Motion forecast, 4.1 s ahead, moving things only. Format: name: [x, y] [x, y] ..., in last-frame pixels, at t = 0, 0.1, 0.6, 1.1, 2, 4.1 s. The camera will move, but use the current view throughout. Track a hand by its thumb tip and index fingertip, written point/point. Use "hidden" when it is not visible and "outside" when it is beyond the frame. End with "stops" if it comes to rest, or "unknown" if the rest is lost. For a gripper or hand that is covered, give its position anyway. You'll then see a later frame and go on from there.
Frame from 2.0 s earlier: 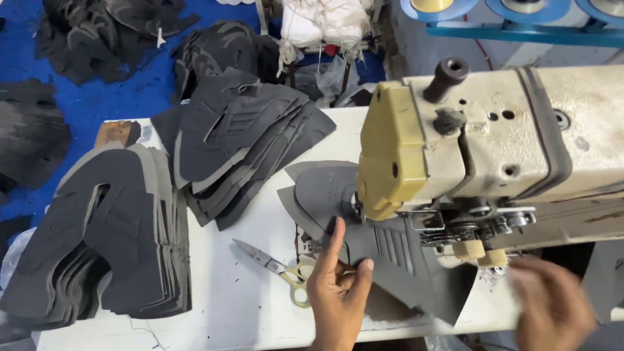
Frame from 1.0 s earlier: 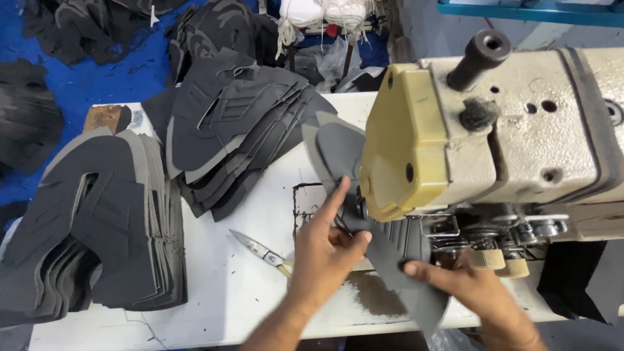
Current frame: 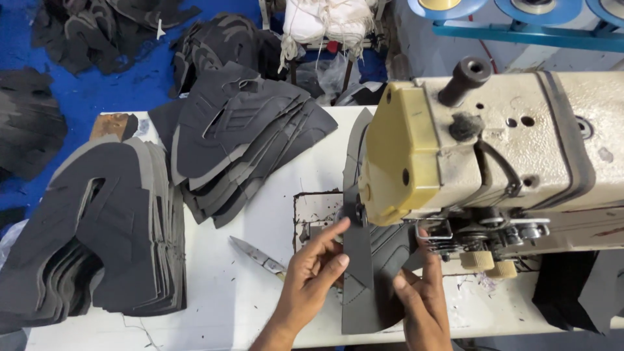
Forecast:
gray shoe upper: [373, 239] [373, 240] [371, 234] [367, 222] [297, 194] [297, 194]
left hand: [346, 259]/[346, 223] [352, 264]/[356, 237] [355, 266]/[357, 244] [356, 244]/[349, 197] [343, 237]/[309, 205] outside/[270, 340]
right hand: [396, 284]/[420, 232] [391, 282]/[421, 231] [375, 286]/[414, 228] [373, 260]/[400, 218] [412, 234]/[410, 215] unknown

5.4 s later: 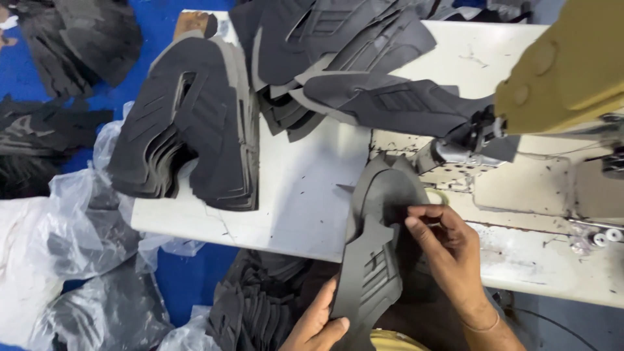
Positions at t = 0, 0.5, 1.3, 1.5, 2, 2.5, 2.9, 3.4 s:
gray shoe upper: [378, 253] [378, 254] [380, 253] [379, 250] [372, 258] [380, 259] [411, 255] [425, 266]
left hand: [345, 321]/[349, 275] [343, 321]/[348, 275] [340, 323]/[342, 275] [341, 324]/[346, 276] [338, 326]/[334, 280] [345, 323]/[346, 275] [387, 282]/[388, 260] [397, 286]/[404, 269]
right hand: [407, 226]/[406, 214] [389, 240]/[395, 214] [505, 241]/[515, 230] [477, 245]/[475, 229] [389, 239]/[391, 214] [400, 242]/[406, 221] [420, 264]/[437, 246] [448, 276]/[452, 246]

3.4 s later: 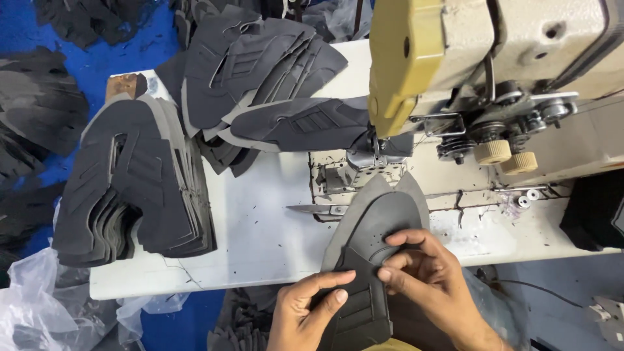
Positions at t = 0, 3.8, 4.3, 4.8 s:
gray shoe upper: [369, 268] [393, 180] [388, 173] [392, 174]
left hand: [345, 292]/[350, 275] [364, 156]/[354, 141] [360, 153]/[350, 138] [356, 160]/[347, 142]

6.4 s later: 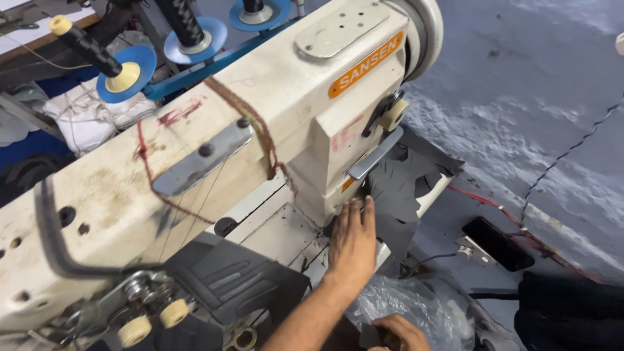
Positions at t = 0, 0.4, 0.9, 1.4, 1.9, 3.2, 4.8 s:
gray fabric sheet with jagged edges: [402, 190] [407, 185] [406, 184] [400, 187] [404, 185] [409, 175] [316, 280]
left hand: [374, 241]/[369, 198] [389, 222]/[368, 190] [385, 203]/[369, 180] [391, 225]/[370, 201] [395, 238]/[358, 190] [404, 197]/[369, 167] outside
right hand: [372, 350]/[374, 324] [395, 339]/[395, 318] [414, 256]/[405, 227] [405, 236]/[434, 193] [413, 208]/[413, 176] [400, 185]/[381, 138] [287, 350]/[270, 338]

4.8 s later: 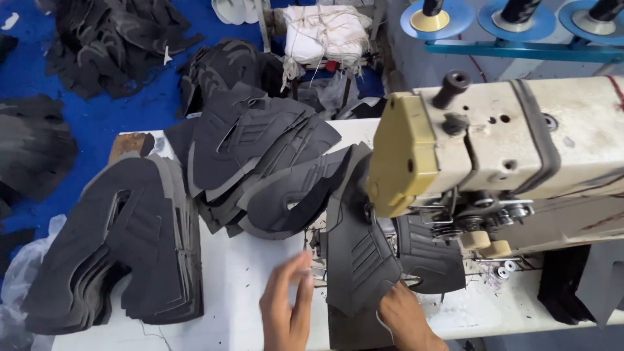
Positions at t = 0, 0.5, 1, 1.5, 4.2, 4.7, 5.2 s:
gray shoe upper: [295, 195] [282, 208] [275, 258] [294, 259] [246, 148] stops
scissors with yellowish handles: hidden hidden [331, 288] [340, 284] [320, 255] stops
left hand: [307, 276]/[303, 256] [291, 234]/[294, 213] [288, 284]/[281, 268] [295, 219]/[287, 215] [367, 248]/[350, 215] [373, 247]/[352, 214] [375, 248]/[351, 213]

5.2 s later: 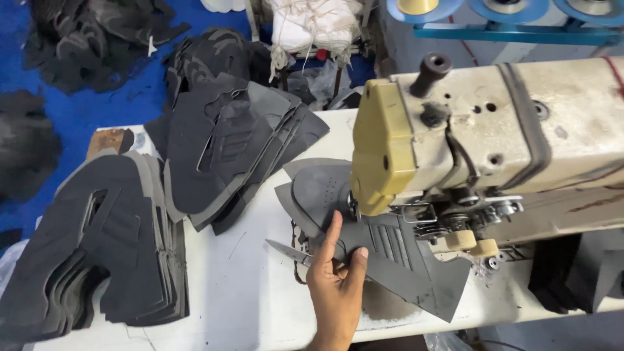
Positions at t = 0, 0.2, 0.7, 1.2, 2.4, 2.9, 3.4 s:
left hand: [363, 250]/[337, 214] [365, 250]/[339, 214] [357, 254]/[342, 223] [361, 255]/[334, 218] [359, 239]/[350, 180] [354, 229]/[342, 172] [349, 252]/[347, 227]

